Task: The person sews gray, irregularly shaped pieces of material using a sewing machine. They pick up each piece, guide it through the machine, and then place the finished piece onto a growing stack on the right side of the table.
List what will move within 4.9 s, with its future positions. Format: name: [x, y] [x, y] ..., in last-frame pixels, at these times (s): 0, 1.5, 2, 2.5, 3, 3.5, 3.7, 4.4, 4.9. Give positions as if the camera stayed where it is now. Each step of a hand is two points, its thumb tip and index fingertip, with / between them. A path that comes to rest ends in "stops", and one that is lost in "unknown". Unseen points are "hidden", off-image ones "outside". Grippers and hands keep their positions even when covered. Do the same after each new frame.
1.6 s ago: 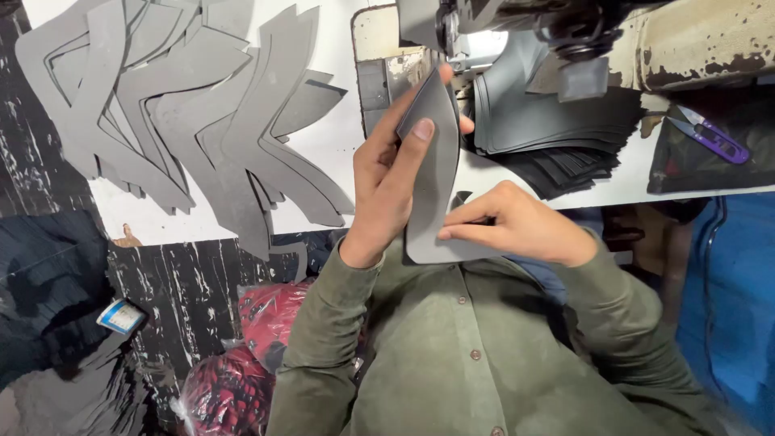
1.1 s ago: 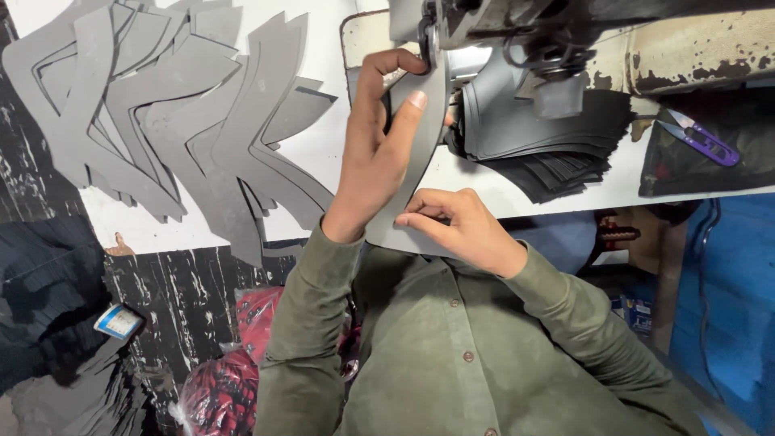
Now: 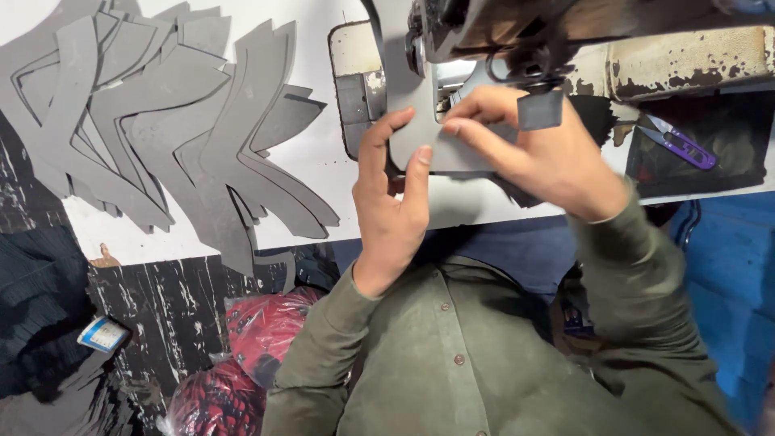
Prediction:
gray curved lining piece: [415, 103] [403, 82] [397, 35] [389, 9] [388, 35] hidden hidden hidden hidden
gray curved lining piece: [222, 150] [222, 150] [222, 150] [222, 150] [222, 149] [220, 142] [209, 164] [396, 221] [452, 211]
black leather piece: [387, 85] [376, 82] [372, 35] [372, 31] [375, 52] hidden hidden hidden hidden
black leather piece: hidden hidden hidden [488, 112] [492, 119] [475, 147] [471, 149] [378, 220] [420, 211]
left hand: [427, 151]/[405, 110] [400, 125]/[394, 81] [413, 92]/[405, 62] [388, 48]/[370, 5] [246, 161]/[225, 155] [225, 154]/[200, 142] [202, 159]/[188, 157] [380, 204]/[385, 183] [428, 154]/[448, 124]
right hand: [455, 128]/[454, 121] [436, 131]/[428, 131] [442, 107]/[434, 108] [505, 90]/[515, 78] [518, 114]/[515, 109] [493, 174]/[485, 147] [482, 179]/[470, 168] [429, 256]/[423, 250] [467, 255]/[459, 252]

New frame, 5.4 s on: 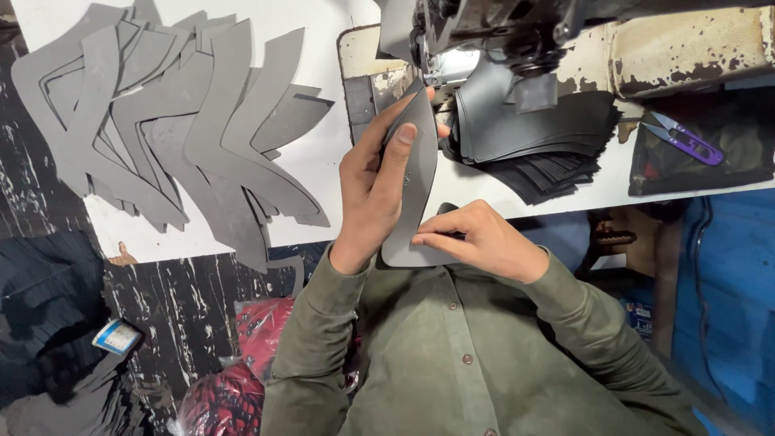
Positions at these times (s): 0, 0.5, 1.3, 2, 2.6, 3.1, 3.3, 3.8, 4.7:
gray curved lining piece: [414, 194] [411, 175] [409, 153] [416, 141] [416, 141] [415, 121] [421, 109] [417, 111] [426, 96]
black leather piece: [390, 200] [387, 166] [382, 109] [381, 93] [379, 78] [382, 92] [392, 93] [390, 106] [391, 110]
left hand: [410, 128]/[426, 95] [416, 116]/[419, 89] [422, 103]/[407, 57] [415, 111]/[400, 63] [417, 117]/[403, 65] [423, 107]/[403, 59] [422, 120]/[402, 78] [429, 160]/[409, 111] [417, 106]/[400, 71]
right hand: [422, 242]/[416, 237] [406, 231]/[404, 228] [423, 204]/[416, 200] [435, 182]/[433, 175] [434, 181]/[432, 175] [444, 164]/[441, 158] [455, 149]/[451, 133] [455, 147]/[451, 137] [469, 97]/[496, 79]

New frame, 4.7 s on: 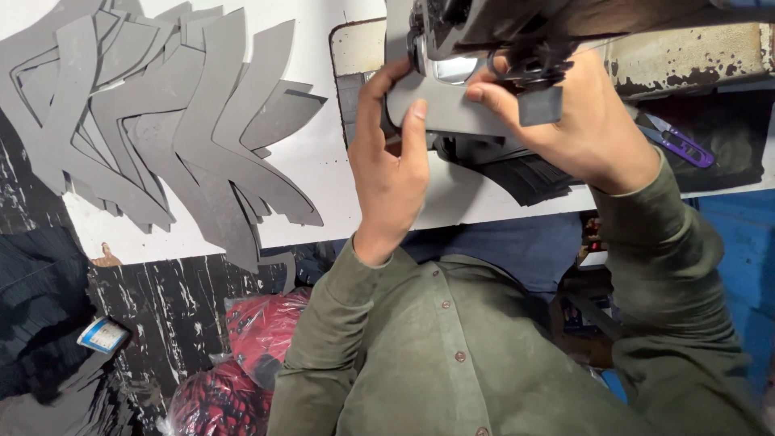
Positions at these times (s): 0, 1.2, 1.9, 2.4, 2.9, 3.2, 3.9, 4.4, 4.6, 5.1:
gray curved lining piece: [426, 94] [405, 85] [390, 23] [397, 26] hidden hidden hidden hidden hidden hidden
gray curved lining piece: [194, 136] [194, 136] [194, 136] [222, 133] [264, 183] [402, 184] [419, 215] [412, 194] [408, 181] [411, 163]
black leather piece: [390, 109] [379, 90] [372, 42] [382, 42] hidden hidden hidden hidden hidden hidden
black leather piece: hidden hidden [481, 107] [496, 109] [447, 145] [408, 186] [400, 228] [395, 189] [384, 142] [389, 120]
left hand: [418, 105]/[401, 70] [408, 123]/[400, 73] [395, 31]/[394, 19] [233, 149]/[198, 137] [266, 192]/[278, 190] [385, 199]/[394, 180] [387, 140]/[413, 111] [412, 133]/[414, 100] [410, 118]/[416, 88] [428, 113]/[411, 65]
right hand: [470, 97]/[498, 79] [436, 137]/[430, 137] [476, 105]/[471, 97] [524, 109]/[521, 112] [447, 174]/[443, 170] [417, 207]/[416, 198] [440, 253]/[437, 251] [407, 234]/[411, 236] [401, 233]/[405, 233] [417, 215]/[416, 212]

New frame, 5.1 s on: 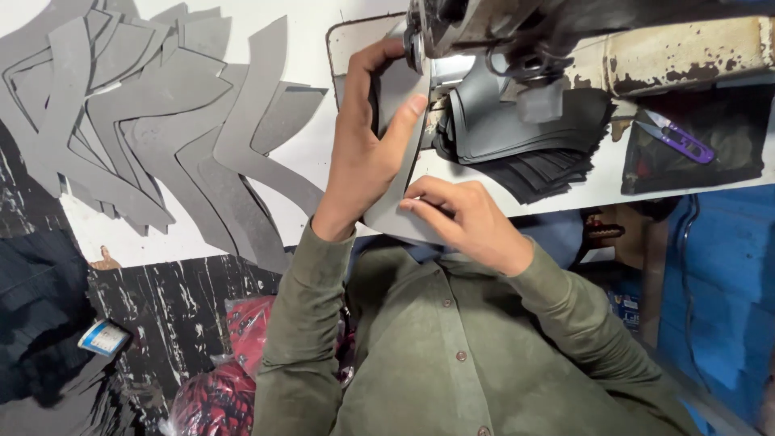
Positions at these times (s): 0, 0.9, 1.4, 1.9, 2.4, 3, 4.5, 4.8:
gray curved lining piece: [400, 151] [407, 106] [421, 92] [421, 91] [415, 88] [402, 77] [388, 20] hidden
gray curved lining piece: [232, 149] [232, 149] [232, 149] [232, 149] [232, 149] [232, 149] [224, 138] [358, 171]
black leather piece: [375, 107] [381, 92] [383, 101] [388, 90] [384, 87] [374, 83] [375, 37] hidden
black leather piece: [496, 121] [496, 121] [496, 121] [496, 121] [496, 121] [496, 121] [471, 121] [440, 145]
left hand: [420, 101]/[401, 51] [424, 149]/[400, 107] [412, 98]/[394, 57] [402, 90]/[395, 55] [401, 101]/[392, 59] [403, 124]/[397, 85] [228, 141]/[220, 135] [331, 198]/[339, 191]
right hand: [411, 206]/[410, 203] [462, 129]/[466, 118] [477, 90]/[498, 66] [436, 147]/[435, 146] [437, 132]/[432, 131] [435, 133]/[428, 130] [491, 139]/[484, 134] [404, 190]/[402, 183]

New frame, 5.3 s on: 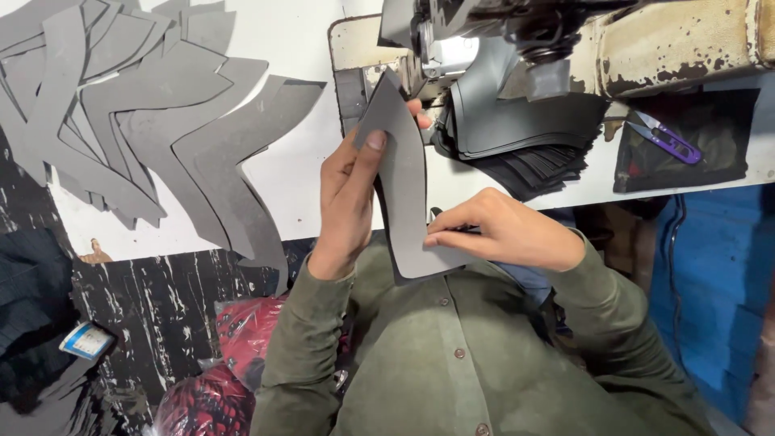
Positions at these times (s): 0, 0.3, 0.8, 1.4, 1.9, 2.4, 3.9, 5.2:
gray curved lining piece: [406, 194] [416, 174] [411, 165] [402, 140] [411, 136] [420, 92] [430, 74] [414, 44]
black leather piece: [383, 203] [395, 175] [383, 126] [373, 82] [381, 83] [390, 81] [397, 74] [384, 51]
left hand: [379, 133]/[413, 115] [405, 117]/[421, 87] [412, 111]/[415, 74] [403, 66]/[400, 51] [417, 70]/[408, 46] [431, 147]/[412, 104] [412, 78]/[410, 34] [416, 96]/[411, 55]
right hand: [435, 242]/[427, 238] [427, 225]/[423, 219] [397, 223]/[407, 222] [404, 202]/[401, 200] [429, 187]/[425, 183] [468, 120]/[464, 115] [444, 124]/[439, 123] [448, 107]/[431, 109]

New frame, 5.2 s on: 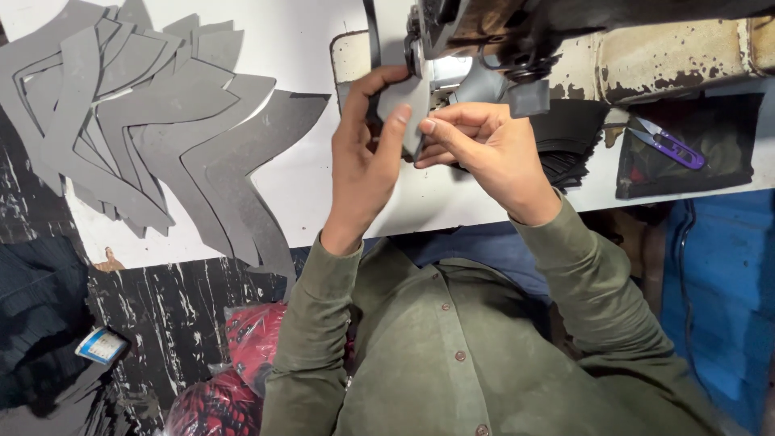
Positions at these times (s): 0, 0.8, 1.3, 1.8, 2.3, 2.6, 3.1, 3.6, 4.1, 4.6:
gray curved lining piece: [400, 67] [374, 67] stops
black leather piece: [482, 87] [481, 119] [475, 119] [484, 117] [484, 116] [490, 130] [489, 133] [485, 132] [486, 121] [478, 134]
wide gray curved lining piece: [216, 161] [216, 161] [230, 172] [234, 189] [178, 161] [178, 161] [178, 161] [178, 161] hidden hidden
bunch of gray lining pieces: [99, 121] [99, 121] [99, 121] [99, 121] [97, 122] [103, 135] [122, 129] [60, 165] [240, 151] [247, 166]
left hand: [405, 113]/[400, 75] [350, 92]/[339, 71] [280, 188]/[226, 140] [267, 191]/[244, 166] [98, 114]/[23, 45] [119, 116]/[41, 54] [131, 114]/[72, 87] [91, 125]/[31, 84] [249, 155]/[179, 104] [252, 195]/[203, 174]
right hand: [436, 123]/[421, 125] [487, 125]/[510, 88] [480, 135]/[495, 119] [495, 134]/[504, 118] [497, 138]/[506, 128] [497, 140]/[510, 128] [494, 141]/[508, 129] [493, 143]/[506, 130] [476, 148]/[504, 131] [501, 145]/[516, 143]

